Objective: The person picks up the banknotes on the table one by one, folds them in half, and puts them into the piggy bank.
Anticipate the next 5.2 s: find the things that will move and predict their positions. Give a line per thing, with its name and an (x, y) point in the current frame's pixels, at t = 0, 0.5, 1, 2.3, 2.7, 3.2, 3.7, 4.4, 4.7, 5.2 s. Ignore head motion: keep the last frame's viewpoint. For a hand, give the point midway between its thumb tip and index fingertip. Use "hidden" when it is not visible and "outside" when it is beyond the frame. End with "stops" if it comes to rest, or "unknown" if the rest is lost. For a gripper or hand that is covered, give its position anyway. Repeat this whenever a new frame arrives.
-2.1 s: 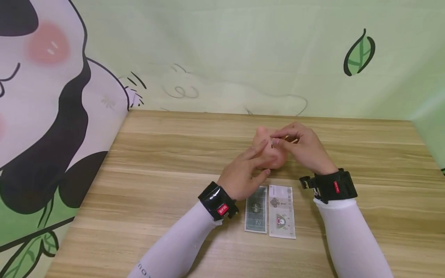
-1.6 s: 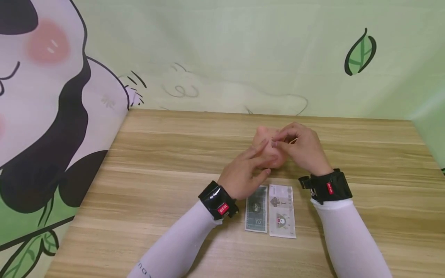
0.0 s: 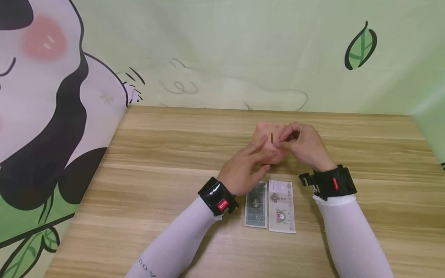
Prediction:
white banknote: (282, 206) (282, 206) (282, 206) (282, 206) (282, 206) (284, 206) (284, 207) (288, 205) (288, 202) (278, 186)
left hand: (266, 160) (266, 160) (265, 152) (262, 185) (262, 185) (263, 186) (264, 186) (264, 186) (267, 187) (262, 177)
right hand: (273, 142) (274, 145) (283, 156) (300, 189) (298, 189) (294, 188) (290, 192) (290, 191) (290, 186) (281, 177)

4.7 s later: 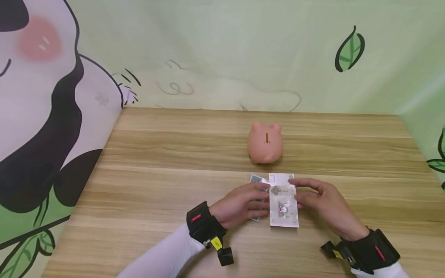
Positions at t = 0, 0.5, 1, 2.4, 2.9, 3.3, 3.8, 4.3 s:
white banknote: (283, 200) (273, 185) (266, 165) (264, 148) stops
left hand: (262, 186) (258, 176) (254, 165) (249, 141) (250, 144) stops
right hand: (284, 184) (276, 176) (267, 163) (271, 144) (267, 145) (267, 146) stops

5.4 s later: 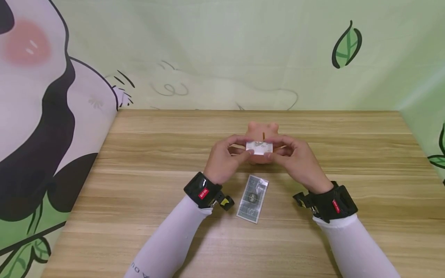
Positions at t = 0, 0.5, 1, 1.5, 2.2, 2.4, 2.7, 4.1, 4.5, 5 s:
left hand: (248, 145) (248, 146) (250, 150) (248, 150) (253, 155) (252, 156) (252, 156) (248, 155) (246, 154) (254, 155)
right hand: (260, 148) (260, 148) (257, 152) stops

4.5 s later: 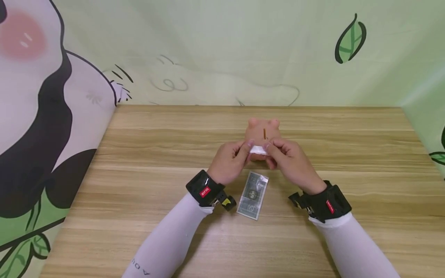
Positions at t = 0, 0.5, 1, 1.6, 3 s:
left hand: (247, 151) (255, 152) (254, 158) (249, 151) (243, 148)

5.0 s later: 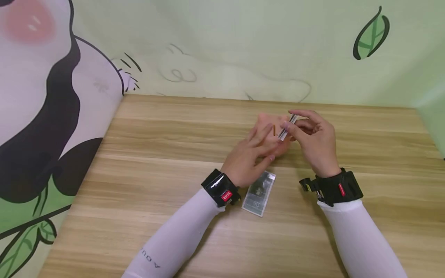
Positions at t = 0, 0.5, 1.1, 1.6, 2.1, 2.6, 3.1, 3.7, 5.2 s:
white banknote: (288, 127) (278, 123) (275, 127) (276, 130) (276, 131) (275, 131) (274, 131) hidden hidden
right hand: (279, 119) (268, 116) (269, 117) (269, 125) (268, 128) (269, 129) (270, 130) (270, 126) (288, 145)

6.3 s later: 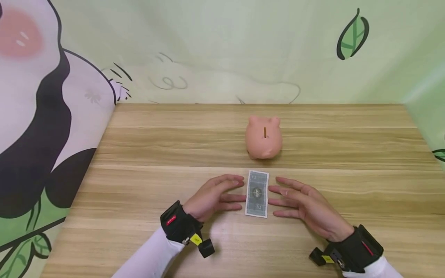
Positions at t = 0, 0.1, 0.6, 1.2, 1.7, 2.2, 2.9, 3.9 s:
dark gray-green banknote: (257, 193) (258, 193) (256, 193) (260, 182) (262, 163) (261, 154) (260, 140) (261, 153)
left hand: (238, 178) (238, 178) (243, 182) (248, 178) (250, 163) (251, 153) (249, 139) (251, 142)
right hand: (273, 180) (273, 180) (272, 180) (264, 180) (268, 160) (262, 155) (262, 140) (261, 144)

